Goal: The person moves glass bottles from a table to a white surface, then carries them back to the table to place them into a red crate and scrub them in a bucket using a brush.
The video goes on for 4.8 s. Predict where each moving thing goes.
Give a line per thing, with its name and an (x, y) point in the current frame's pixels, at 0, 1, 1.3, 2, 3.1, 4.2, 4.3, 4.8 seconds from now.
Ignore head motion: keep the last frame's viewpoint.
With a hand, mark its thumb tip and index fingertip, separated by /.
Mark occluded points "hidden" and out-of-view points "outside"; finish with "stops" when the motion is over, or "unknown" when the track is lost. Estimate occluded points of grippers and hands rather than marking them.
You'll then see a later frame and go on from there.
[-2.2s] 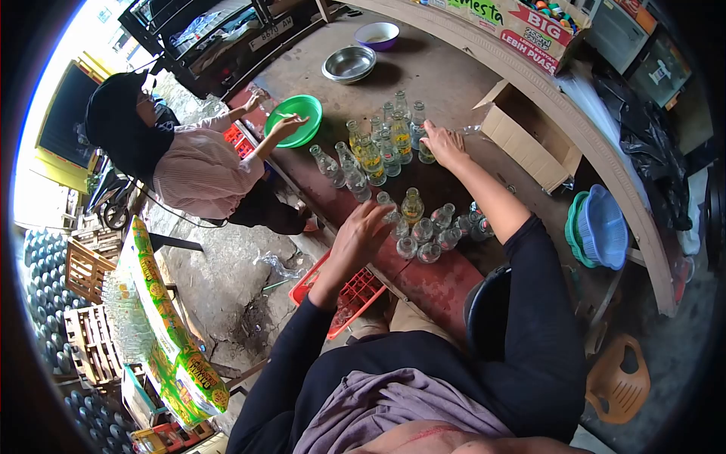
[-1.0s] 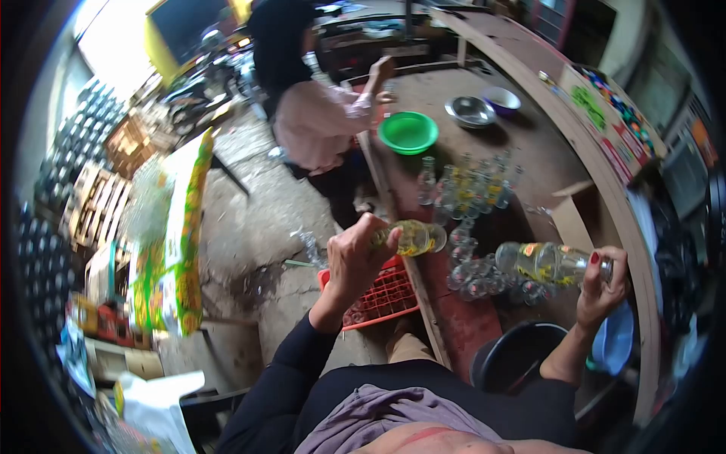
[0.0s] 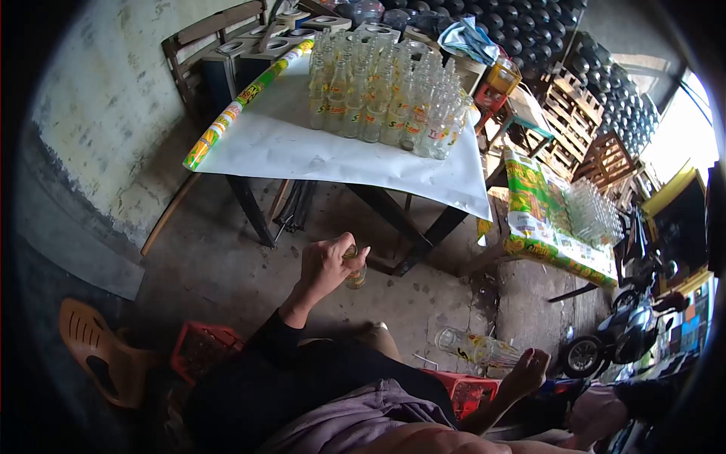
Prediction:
glass bottle with yellow label: (355, 270) (269, 102) (253, 78) (297, 76) hidden hidden hidden hidden
glass bottle with yellow label: (476, 348) (377, 107) (306, 53) (310, 67) hidden hidden hidden hidden
left hand: (368, 247)/(347, 249) (264, 79)/(252, 89) (252, 54)/(243, 62) (306, 53)/(297, 54) (354, 53)/(352, 45) (593, 363)/(600, 361) (583, 388)/(590, 387) outside
right hand: (532, 345)/(531, 351) (413, 58)/(415, 67) (322, 7)/(331, 10) (302, 52)/(310, 47) (444, 375)/(448, 376) outside outside outside

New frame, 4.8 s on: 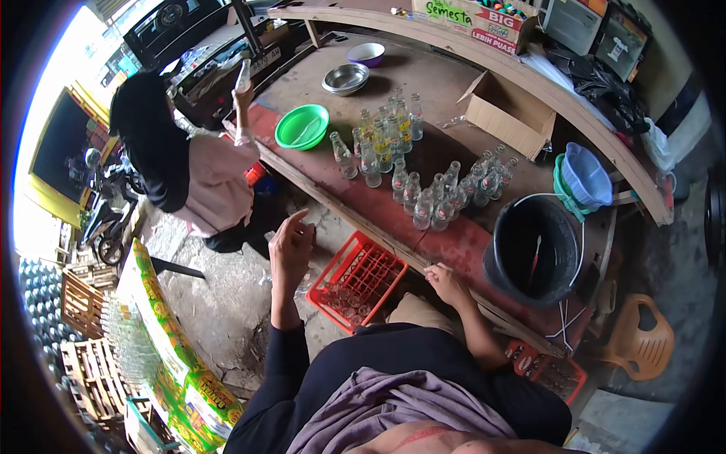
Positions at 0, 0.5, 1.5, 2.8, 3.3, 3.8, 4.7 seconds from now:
glass bottle with yellow label: (382, 149) (382, 149) (394, 142) (331, 398) outside outside hidden
glass bottle with yellow label: (403, 128) (403, 128) (402, 127) (395, 294) (331, 432) outside outside
left hand: (310, 226)/(306, 210) (382, 125)/(379, 117) (393, 146)/(384, 141) (308, 414)/(310, 423) outside outside unknown
right hand: (429, 274)/(427, 269) (432, 249)/(429, 241) (395, 109)/(394, 98) (394, 260)/(403, 245) (299, 433)/(298, 422) outside unknown

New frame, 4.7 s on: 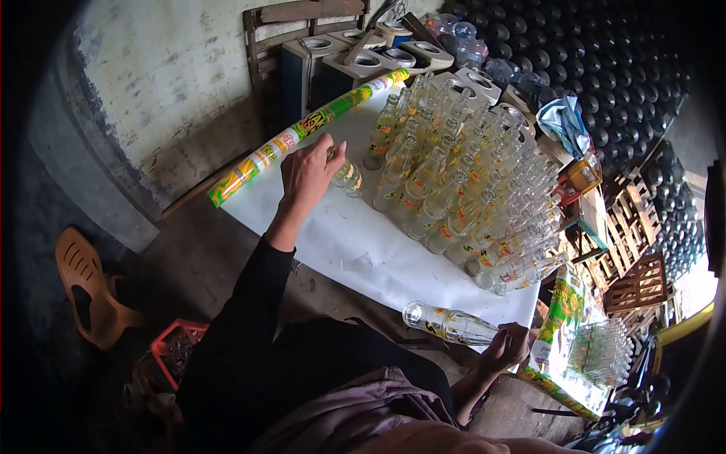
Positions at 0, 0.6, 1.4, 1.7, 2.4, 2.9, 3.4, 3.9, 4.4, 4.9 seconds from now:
glass bottle with yellow label: (345, 174) (369, 150) hidden hidden hidden hidden hidden hidden hidden hidden
glass bottle with yellow label: (451, 325) (399, 244) (355, 168) (358, 160) (366, 166) stops
left hand: (343, 143)/(325, 149) (397, 121)/(380, 110) (358, 190)/(349, 158) (363, 187)/(354, 159) (441, 236)/(430, 203) outside outside outside unknown
right hand: (503, 323)/(502, 327) (433, 238)/(440, 239) (359, 143)/(388, 111) (396, 204)/(419, 175) (431, 438)/(457, 440) outside outside outside unknown

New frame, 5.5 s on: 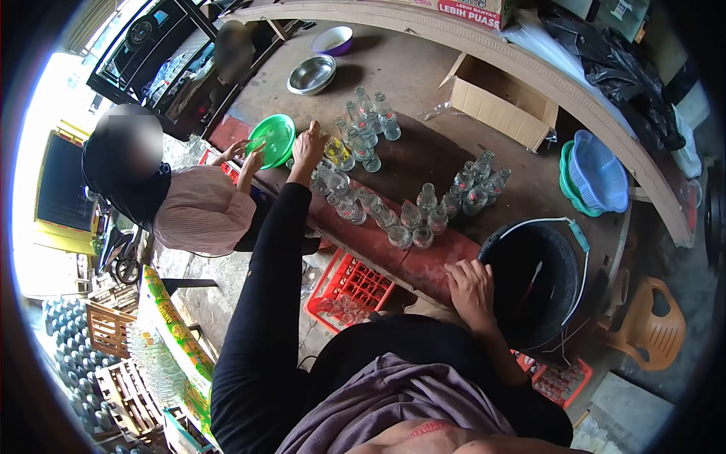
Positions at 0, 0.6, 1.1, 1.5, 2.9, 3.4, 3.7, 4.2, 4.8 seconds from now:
glass bottle with yellow label: (336, 152) (273, 161) (261, 338) (261, 414) outside outside outside outside hidden
left hand: (329, 133)/(315, 128) (236, 184)/(222, 188) (223, 360)/(220, 367) (240, 449)/(243, 453) unknown
right hand: (452, 271)/(451, 265) (450, 273)/(449, 264) (450, 269)/(450, 263) (450, 262)/(449, 258) (403, 437)/(394, 433) (409, 442)/(403, 440) (404, 440)/(400, 437) (377, 445)/(377, 441) (392, 426)/(390, 423)

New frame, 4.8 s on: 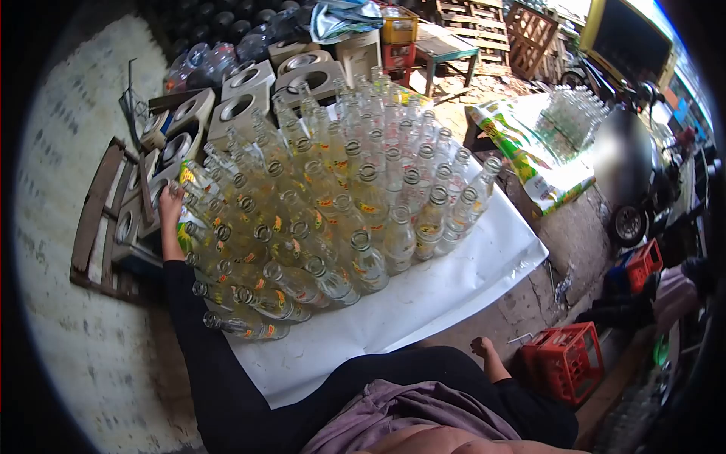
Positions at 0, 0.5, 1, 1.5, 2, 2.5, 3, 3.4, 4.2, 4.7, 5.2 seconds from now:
clear glass bottle: hidden hidden hidden hidden hidden hidden hidden hidden (560, 361) (565, 361) (613, 374)
left hand: (183, 183)/(174, 181) (114, 191)/(109, 177) (327, 386)/(288, 380) (628, 337)/(645, 322) (642, 401)/(651, 396) (621, 368)/(623, 366) (581, 363)/(581, 360) (583, 367)/(580, 365) (559, 365)/(560, 359) (565, 363)/(564, 359) (618, 371)/(618, 367)
right hand: (469, 347)/(471, 345) (476, 369)/(478, 366) (480, 425)/(479, 422) (515, 447)/(516, 445) outside outside outside outside outside outside outside

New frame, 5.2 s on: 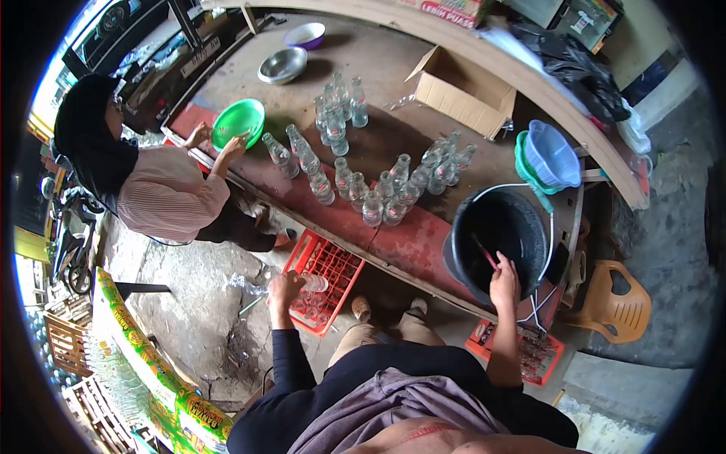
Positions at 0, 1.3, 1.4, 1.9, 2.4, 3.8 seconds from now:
clear glass bottle: (310, 283) (485, 237) (484, 235) (483, 237) stops
pink and white toothbrush: (487, 254) (512, 240) (504, 241) (507, 241) (507, 243) (508, 247)
left hand: (302, 278)/(296, 275) (481, 242)/(484, 229) (481, 238)/(484, 225) (480, 236)/(473, 229) (474, 243)/(475, 230) (480, 244)/(480, 234)
right hand: (499, 266)/(499, 250) (525, 253)/(523, 245) (519, 255)/(516, 248) (520, 252)/(517, 246) (517, 255)/(514, 250) (523, 261)/(520, 256)

